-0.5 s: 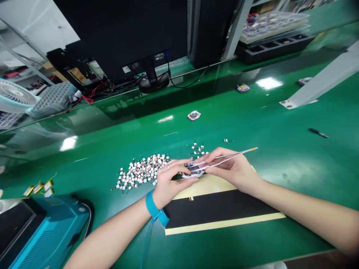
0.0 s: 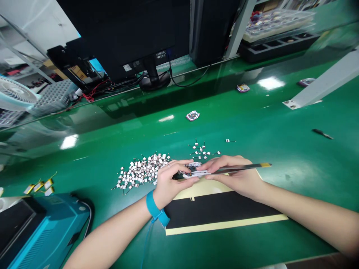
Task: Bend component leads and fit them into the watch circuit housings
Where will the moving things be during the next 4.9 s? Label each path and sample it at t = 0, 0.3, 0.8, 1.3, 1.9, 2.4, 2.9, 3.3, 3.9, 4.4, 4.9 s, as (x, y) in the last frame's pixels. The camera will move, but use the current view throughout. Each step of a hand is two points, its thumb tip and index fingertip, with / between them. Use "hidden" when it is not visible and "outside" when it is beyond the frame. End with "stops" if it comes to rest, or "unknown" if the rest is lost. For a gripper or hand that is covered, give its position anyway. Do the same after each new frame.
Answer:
metal tweezers with yellow end: (233, 169) (232, 171) (234, 174) (234, 173) (234, 174) (237, 176) (237, 175) (235, 173) (239, 175) (242, 149) (236, 210)
purple watch circuit housing: (193, 170) (194, 170) (194, 170) (195, 170) (195, 170) (194, 171) (195, 170) (195, 169) (194, 169) (192, 163) (128, 122)
left hand: (198, 180)/(191, 174) (198, 180)/(191, 174) (198, 179)/(192, 175) (199, 180)/(191, 173) (198, 181)/(192, 175) (199, 184)/(191, 176) (199, 183)/(191, 176) (198, 182)/(190, 176) (198, 180)/(190, 175) (190, 170)/(185, 167) (133, 126)/(126, 122)
right hand: (207, 180)/(211, 177) (206, 179)/(208, 179) (206, 180)/(207, 181) (206, 180)/(208, 180) (208, 182)/(209, 182) (209, 184)/(211, 185) (208, 184)/(211, 184) (208, 182)/(210, 180) (208, 181)/(211, 181) (215, 152)/(222, 148) (212, 199)/(201, 201)

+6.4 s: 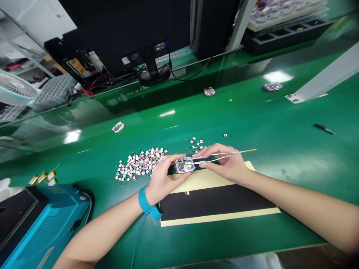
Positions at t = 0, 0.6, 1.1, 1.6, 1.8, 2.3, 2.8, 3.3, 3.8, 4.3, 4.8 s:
metal tweezers with yellow end: (223, 156) (231, 172) (224, 165) (218, 161) (220, 164) (227, 165) (226, 171) stops
left hand: (189, 172)/(185, 156) (192, 175)/(185, 173) (191, 175)/(182, 173) (190, 175)/(184, 175) (190, 175)/(185, 175) (190, 178)/(186, 171) (191, 179)/(184, 173) (191, 180)/(185, 172) (193, 179)/(185, 174) (193, 181)/(188, 169) (193, 181)/(187, 171)
right hand: (200, 166)/(204, 160) (202, 176)/(204, 175) (198, 172)/(200, 168) (197, 173)/(198, 167) (197, 174)/(198, 171) (202, 175)/(198, 170) (201, 177)/(196, 176) (199, 176)/(195, 176) (200, 177)/(196, 177) stops

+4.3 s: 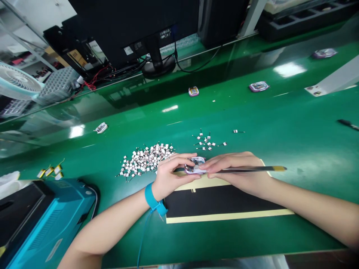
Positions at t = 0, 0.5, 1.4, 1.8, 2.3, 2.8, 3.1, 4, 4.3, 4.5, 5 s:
metal tweezers with yellow end: (241, 170) (241, 169) (246, 179) (242, 171) (238, 165) (246, 172) (234, 181) (246, 179) (242, 183) (240, 183) (251, 195)
purple watch circuit housing: (195, 165) (195, 166) (194, 166) (195, 166) (194, 164) (138, 115) (141, 111) (130, 119) stops
purple watch circuit housing: (259, 87) (259, 87) (259, 87) (259, 87) (259, 87) (259, 87) (259, 87) (259, 87) (259, 87) (259, 87) (312, 58)
left hand: (201, 179)/(196, 167) (202, 179)/(195, 168) (200, 178)/(194, 168) (201, 179)/(193, 171) (201, 176)/(194, 169) (146, 121)/(139, 123) (149, 111)/(142, 110) (173, 101)/(167, 93) (175, 95)/(170, 90) (196, 92)/(193, 81) (229, 95)/(230, 83)
right hand: (210, 177)/(206, 176) (212, 178)/(208, 176) (215, 180)/(207, 182) (209, 177)/(208, 175) (209, 173)/(209, 170) (222, 175)/(218, 174) (214, 185)/(210, 186) (231, 185)/(228, 185) (232, 193)/(225, 188) (230, 193)/(223, 186) (235, 194)/(226, 194)

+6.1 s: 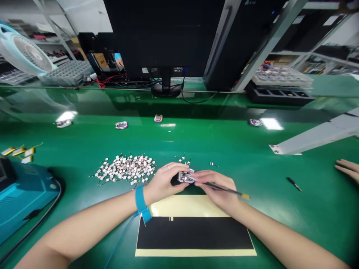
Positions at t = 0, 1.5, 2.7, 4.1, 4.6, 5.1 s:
left hand: (188, 182)/(191, 173) (189, 184)/(182, 182) (189, 184)/(184, 178) (189, 187)/(185, 178) (188, 188)/(185, 175) (188, 188)/(184, 180)

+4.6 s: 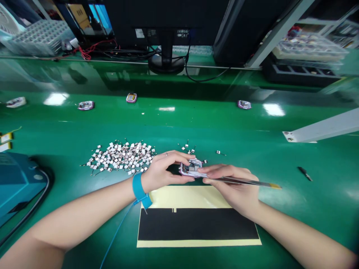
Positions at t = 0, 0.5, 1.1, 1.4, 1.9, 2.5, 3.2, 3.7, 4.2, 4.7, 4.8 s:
metal tweezers with yellow end: (236, 180) (236, 181) (245, 192) (211, 214) (198, 216) (209, 217) (227, 218) (237, 175) (236, 191) (233, 173) (234, 175)
purple watch circuit housing: (191, 167) (191, 168) (190, 163) (174, 118) (168, 108) (155, 107) stops
purple watch circuit housing: (244, 105) (244, 105) (244, 105) (244, 105) (244, 105) (246, 99) (261, 90) (195, 163) (196, 167) stops
left hand: (193, 181)/(190, 166) (194, 181)/(189, 173) (192, 173)/(188, 165) (175, 129)/(169, 127) (171, 109)/(171, 105) (236, 102)/(235, 95) (234, 106)/(236, 82) (192, 167)/(195, 147) (195, 172)/(200, 159) (197, 172)/(188, 172) (198, 174)/(188, 173)
right hand: (205, 181)/(208, 180) (204, 182)/(208, 181) (214, 184)/(221, 183) (196, 208)/(193, 209) (197, 225)/(189, 213) unknown

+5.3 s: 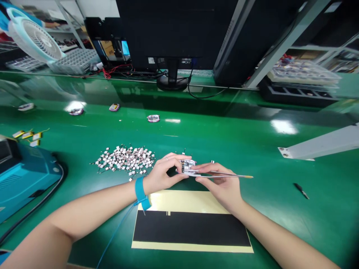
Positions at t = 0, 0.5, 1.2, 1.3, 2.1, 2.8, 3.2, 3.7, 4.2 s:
metal tweezers with yellow end: (219, 175) (221, 180) (223, 185) (223, 186) (224, 187) (224, 187) (223, 186) (224, 192) (225, 194)
purple watch circuit housing: (188, 167) (187, 169) (185, 171) (185, 172) (185, 173) (186, 174) (185, 174) stops
left hand: (188, 176)/(181, 175) (189, 180)/(184, 179) (188, 179)/(183, 173) (188, 180)/(183, 174) (188, 181)/(182, 175) (188, 182)/(184, 173) (188, 183)/(184, 173) (188, 184)/(183, 176) (188, 186)/(183, 173)
right hand: (196, 179)/(200, 173) (197, 179)/(200, 177) (197, 182)/(198, 182) (198, 184)/(197, 184) (196, 183)/(196, 183) (197, 185)/(199, 185) (196, 185)/(199, 184) (197, 187)/(197, 188) (197, 188)/(197, 189)

